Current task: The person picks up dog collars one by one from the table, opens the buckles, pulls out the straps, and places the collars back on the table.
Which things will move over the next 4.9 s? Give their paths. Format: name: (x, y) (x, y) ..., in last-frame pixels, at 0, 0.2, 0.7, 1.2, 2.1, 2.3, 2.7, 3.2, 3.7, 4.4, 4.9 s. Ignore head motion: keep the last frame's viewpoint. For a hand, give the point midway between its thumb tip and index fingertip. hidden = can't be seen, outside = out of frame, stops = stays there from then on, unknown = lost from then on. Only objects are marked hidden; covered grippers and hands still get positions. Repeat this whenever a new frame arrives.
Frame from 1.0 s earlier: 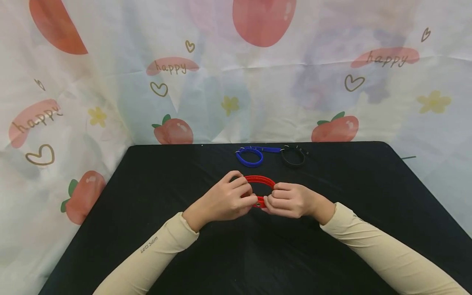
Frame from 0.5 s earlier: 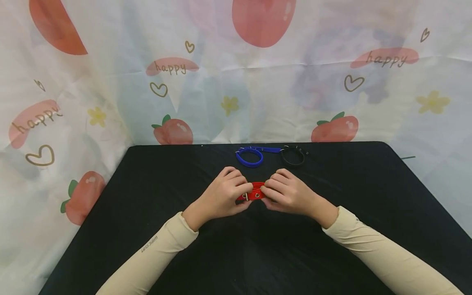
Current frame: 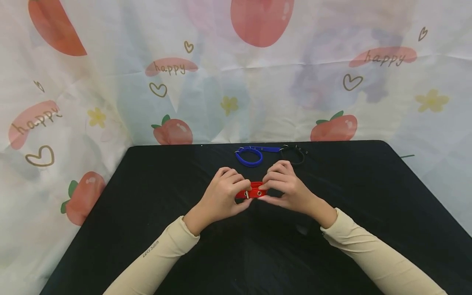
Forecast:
left hand: (258, 194) (258, 195) (257, 194) (258, 194) (257, 195) (257, 196) (258, 197) (251, 196) (241, 180) (259, 194) (263, 199)
right hand: (269, 195) (270, 196) (264, 192) (266, 194) (268, 199) (273, 205) (267, 202) (270, 199) (271, 193) (275, 191) (274, 195)

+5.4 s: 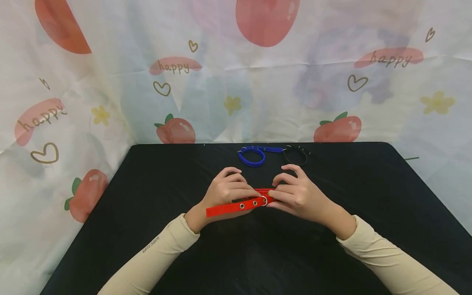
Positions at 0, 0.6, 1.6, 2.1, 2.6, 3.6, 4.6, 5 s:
red dog collar: (258, 200) (261, 197) (264, 200) (262, 198) (267, 190) (263, 196) (271, 198) (267, 190)
left hand: (265, 197) (266, 197) (265, 210) (265, 205) (257, 205) (257, 204) (257, 210) (225, 191)
right hand: (277, 199) (278, 196) (281, 197) (277, 205) (295, 196) (293, 200) (314, 190) (342, 181)

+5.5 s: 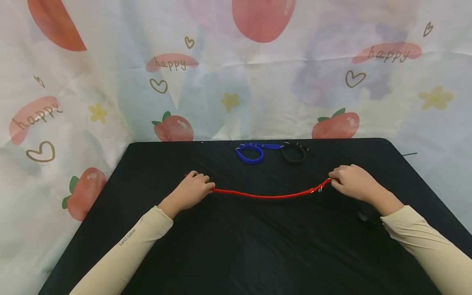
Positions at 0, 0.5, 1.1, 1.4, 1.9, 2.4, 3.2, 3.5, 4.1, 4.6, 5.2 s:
red dog collar: (264, 197) (263, 197) (261, 200) (263, 192) (266, 189) (265, 187) (268, 187) (267, 187) stops
left hand: (221, 191) (222, 192) (224, 193) (225, 196) (233, 195) (231, 191) (271, 198) (268, 192) (251, 153) (250, 157) (253, 157)
right hand: (338, 182) (329, 184) (316, 186) (324, 188) (323, 189) (326, 187) (321, 187) (319, 185) (285, 154) (268, 162) (277, 165)

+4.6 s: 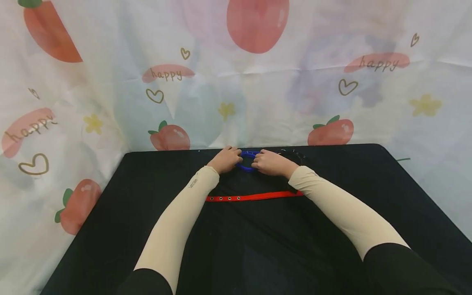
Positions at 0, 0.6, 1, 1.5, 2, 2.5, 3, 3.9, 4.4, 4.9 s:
blue dog collar: (248, 160) (253, 161) (258, 178) (260, 189) (270, 197) (270, 196) (263, 191) (262, 192) (262, 189) (262, 195)
left hand: (247, 164) (250, 165) (251, 183) (250, 190) (260, 195) (263, 199) (263, 191) (265, 191) (259, 189) (267, 195)
right hand: (265, 169) (274, 172) (282, 189) (279, 199) (278, 183) (282, 182) (278, 187) (276, 192) (281, 190) (273, 193)

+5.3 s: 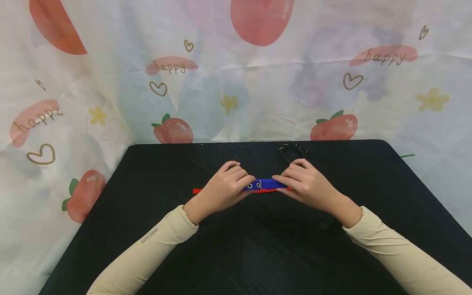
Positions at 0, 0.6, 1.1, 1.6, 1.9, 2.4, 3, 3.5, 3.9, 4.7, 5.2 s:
left hand: (262, 186) (263, 189) (268, 191) (268, 189) (270, 188) (252, 178) (252, 184) (260, 183) (254, 185) (267, 183) (268, 183)
right hand: (283, 185) (280, 185) (277, 188) (279, 191) (283, 194) (297, 186) (301, 177) (280, 185) (285, 185) (280, 183) (274, 186)

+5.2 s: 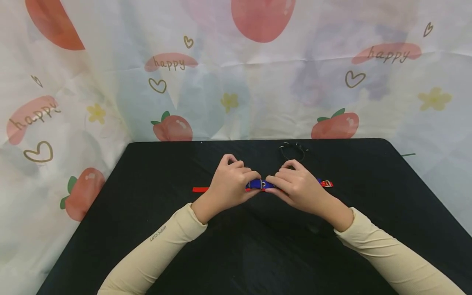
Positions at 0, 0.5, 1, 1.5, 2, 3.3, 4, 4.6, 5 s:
left hand: (268, 182) (261, 181) (263, 182) (267, 184) (267, 181) (256, 190) (271, 187) (263, 187) (264, 185)

